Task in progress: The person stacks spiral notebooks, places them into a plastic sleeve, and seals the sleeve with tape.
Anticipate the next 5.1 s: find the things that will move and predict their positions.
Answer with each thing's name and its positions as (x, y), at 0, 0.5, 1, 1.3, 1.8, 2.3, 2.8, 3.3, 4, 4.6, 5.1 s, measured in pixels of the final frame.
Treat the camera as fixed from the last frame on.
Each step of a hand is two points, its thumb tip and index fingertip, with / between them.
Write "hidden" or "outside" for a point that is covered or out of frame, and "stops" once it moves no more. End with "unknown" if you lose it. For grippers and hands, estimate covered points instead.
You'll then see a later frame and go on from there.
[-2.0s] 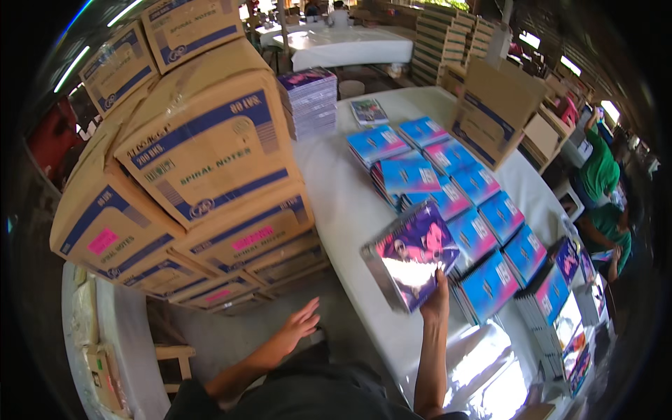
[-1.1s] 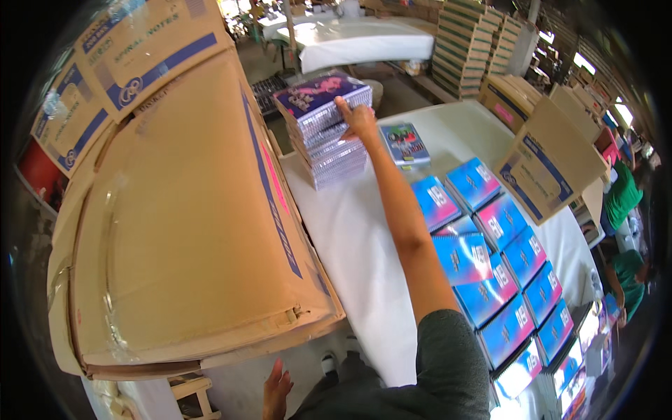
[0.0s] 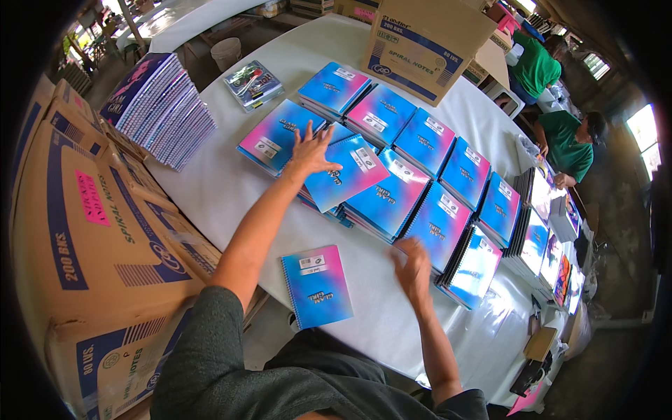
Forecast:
blue and pink spiral notebook: (346, 171) (352, 173) (354, 230) (338, 246) (295, 302) (324, 301) (324, 301) hidden hidden hidden hidden
blue and pink spiral notebook: (391, 194) (391, 194) (411, 186) (419, 190) (353, 301) (353, 301) (353, 301) hidden hidden hidden hidden
blue and pink spiral notebook: (437, 225) (437, 225) (437, 225) (437, 225) (437, 225) (404, 261) (308, 247) (308, 287) (333, 278) stops
blue and pink spiral notebook: (474, 269) (474, 269) (474, 269) (474, 269) (474, 269) (474, 269) (474, 273) (358, 300) (358, 300) (358, 300) hidden
blue and pink spiral notebook: (500, 208) (500, 208) (500, 208) (500, 208) (500, 208) (500, 208) (500, 208) (500, 208) (505, 207) (369, 194) (268, 269)
blue and pink spiral notebook: (466, 172) (466, 172) (466, 172) (466, 172) (466, 172) (466, 172) (466, 172) (466, 172) (466, 172) (465, 172) (366, 291)
left hand: (340, 164)/(332, 125) (337, 153)/(354, 125) (345, 225)/(318, 201) (328, 241)/(329, 225) (275, 283)/(263, 247) (387, 253)/(391, 248) (296, 256)/(295, 233) (285, 292)/(275, 266) (483, 227)/(479, 198) (360, 200)/(358, 188) (240, 292)/(238, 266)
right hand: (384, 257)/(395, 251) (406, 207)/(422, 207) (424, 201)/(429, 200) (443, 200)/(447, 190) (360, 250)/(358, 231) (421, 290)/(414, 280) (469, 280)/(471, 270) (405, 250)/(409, 245) (515, 213)/(519, 217) (474, 189)/(484, 190) (363, 253)/(352, 247)

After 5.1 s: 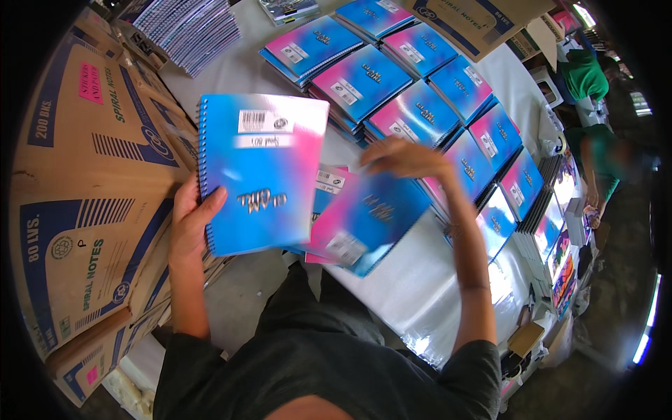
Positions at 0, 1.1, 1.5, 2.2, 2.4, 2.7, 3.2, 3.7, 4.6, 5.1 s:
blue and pink spiral notebook: (261, 173) (307, 212) (307, 212) hidden hidden hidden hidden hidden hidden hidden
blue and pink spiral notebook: (461, 87) (493, 98) (367, 220) (372, 222) (372, 222) (372, 222) hidden hidden hidden hidden
blue and pink spiral notebook: (419, 48) (420, 53) (428, 48) (327, 209) (327, 209) (327, 209) (327, 209) hidden hidden hidden
blue and pink spiral notebook: (374, 15) (374, 15) (374, 15) (374, 15) (369, 17) (393, 14) (332, 220) (327, 219) (383, 262) (400, 265)
left hand: (223, 190)/(227, 163) (432, 81)/(435, 57) (395, 37)/(417, 33) (294, 185)/(321, 170) (293, 198)/(269, 165) (304, 202)/(284, 171) (291, 188)/(281, 164) (288, 195)/(290, 165) (364, 262)/(385, 210) (385, 281)/(396, 206)
right hand: (371, 174)/(360, 166) (528, 123)/(531, 119) (352, 189)/(343, 184) (389, 28)/(400, 33) (367, 28)/(389, 32) (413, 16)/(423, 13) (307, 171)/(306, 164) (357, 215)/(351, 221) (384, 280)/(410, 258) (384, 289)/(410, 257)

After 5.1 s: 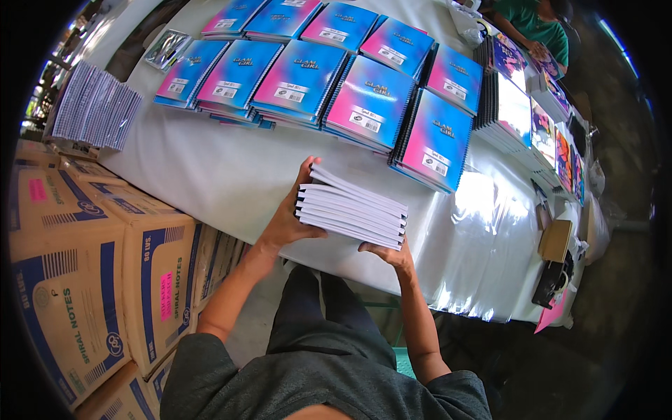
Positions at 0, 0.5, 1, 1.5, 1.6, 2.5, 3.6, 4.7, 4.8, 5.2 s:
blue and pink spiral notebook: (350, 218) (348, 231) (342, 228) (495, 247) (507, 242) (486, 243) (501, 249) stops
left hand: (331, 241)/(309, 159) (294, 224)/(303, 187) (292, 220)/(302, 198) (484, 232)/(481, 213) (499, 226)/(495, 219) (472, 229)/(463, 210) (490, 235)/(484, 210) (434, 239)/(434, 214) (438, 241)/(443, 221) (446, 277)/(427, 253)
right hand: (354, 252)/(370, 208) (360, 244)/(374, 212) (354, 244)/(370, 206) (508, 247)/(497, 243) (518, 239)/(505, 243) (500, 250)/(505, 250) (518, 274)/(522, 272) (486, 268)/(493, 252) stops

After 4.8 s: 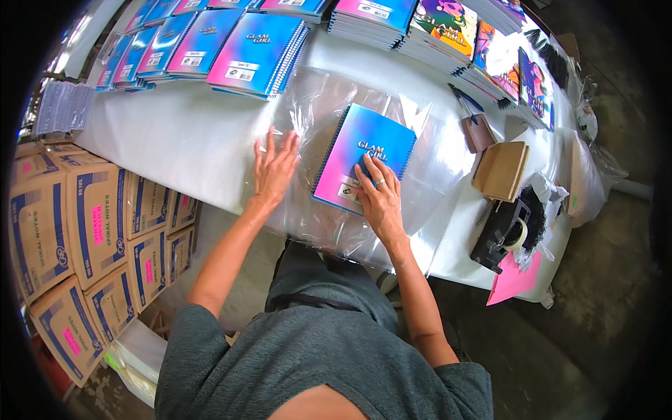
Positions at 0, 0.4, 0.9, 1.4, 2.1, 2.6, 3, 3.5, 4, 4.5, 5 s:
blue and pink spiral notebook: (365, 160) (365, 160) (365, 160) (365, 160) (365, 160) (349, 162) (355, 162) (369, 167) stops
clear plastic wrapping sheet: (355, 168) (351, 172) (360, 172) (360, 170) (367, 176) (357, 172) (359, 171) (359, 171) (354, 169) (366, 174) (371, 176)
left hand: (298, 160)/(296, 135) (282, 195)/(273, 171) (311, 179)/(322, 138) (360, 142)/(389, 147) (367, 152)/(385, 162) (402, 103)/(426, 93) (314, 149)/(310, 136) (293, 146)/(290, 121) (280, 194)/(281, 173) (322, 136)/(356, 115) (356, 156)/(371, 167)
right hand: (356, 190)/(359, 167) (357, 188)/(358, 168) (346, 183)/(350, 182) (349, 197)/(352, 198) (378, 196)/(377, 176) (365, 198)/(352, 175) (371, 198)/(359, 174) (385, 203)/(370, 180) (358, 198)/(357, 184) (336, 188)/(340, 190) (336, 190)/(342, 190)

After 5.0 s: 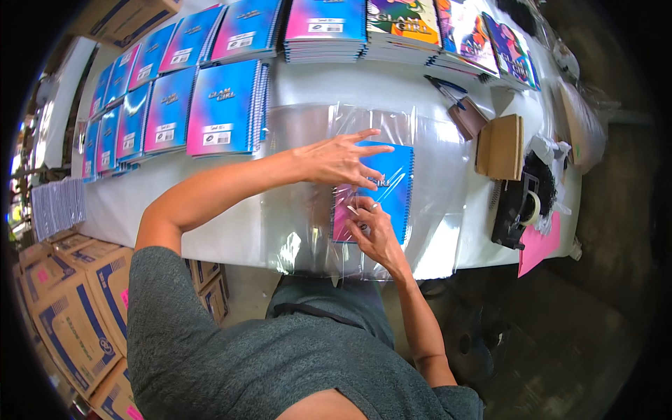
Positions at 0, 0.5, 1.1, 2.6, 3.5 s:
left hand: (355, 184)/(373, 191) (362, 186)/(378, 190) (353, 182)/(409, 142) (376, 175)/(417, 137) (343, 158)/(324, 142)
right hand: (347, 223)/(352, 221) (393, 221)/(373, 202) (463, 219)/(463, 209) (363, 198)/(378, 198) (383, 195)/(406, 169)

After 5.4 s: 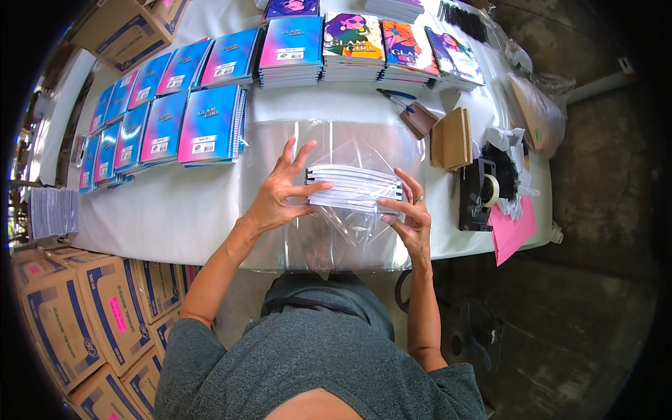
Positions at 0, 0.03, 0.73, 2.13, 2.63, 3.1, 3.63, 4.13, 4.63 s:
piece of clear tape: hidden hidden hidden hidden hidden hidden hidden (443, 235) (353, 214)
left hand: (314, 212)/(331, 188) (316, 210)/(333, 187) (335, 192)/(345, 172) (312, 213)/(350, 188) (319, 206)/(347, 206) (337, 212)/(365, 161) (325, 208)/(354, 157) (332, 205)/(352, 145) (345, 209)/(363, 149)
right hand: (378, 220)/(382, 202) (377, 219)/(380, 202) (374, 195)/(384, 185) (390, 195)/(372, 182) (347, 220)/(338, 229) (344, 216)/(341, 219) (485, 217)/(480, 220) (444, 237)/(444, 239) (336, 210)/(344, 229)

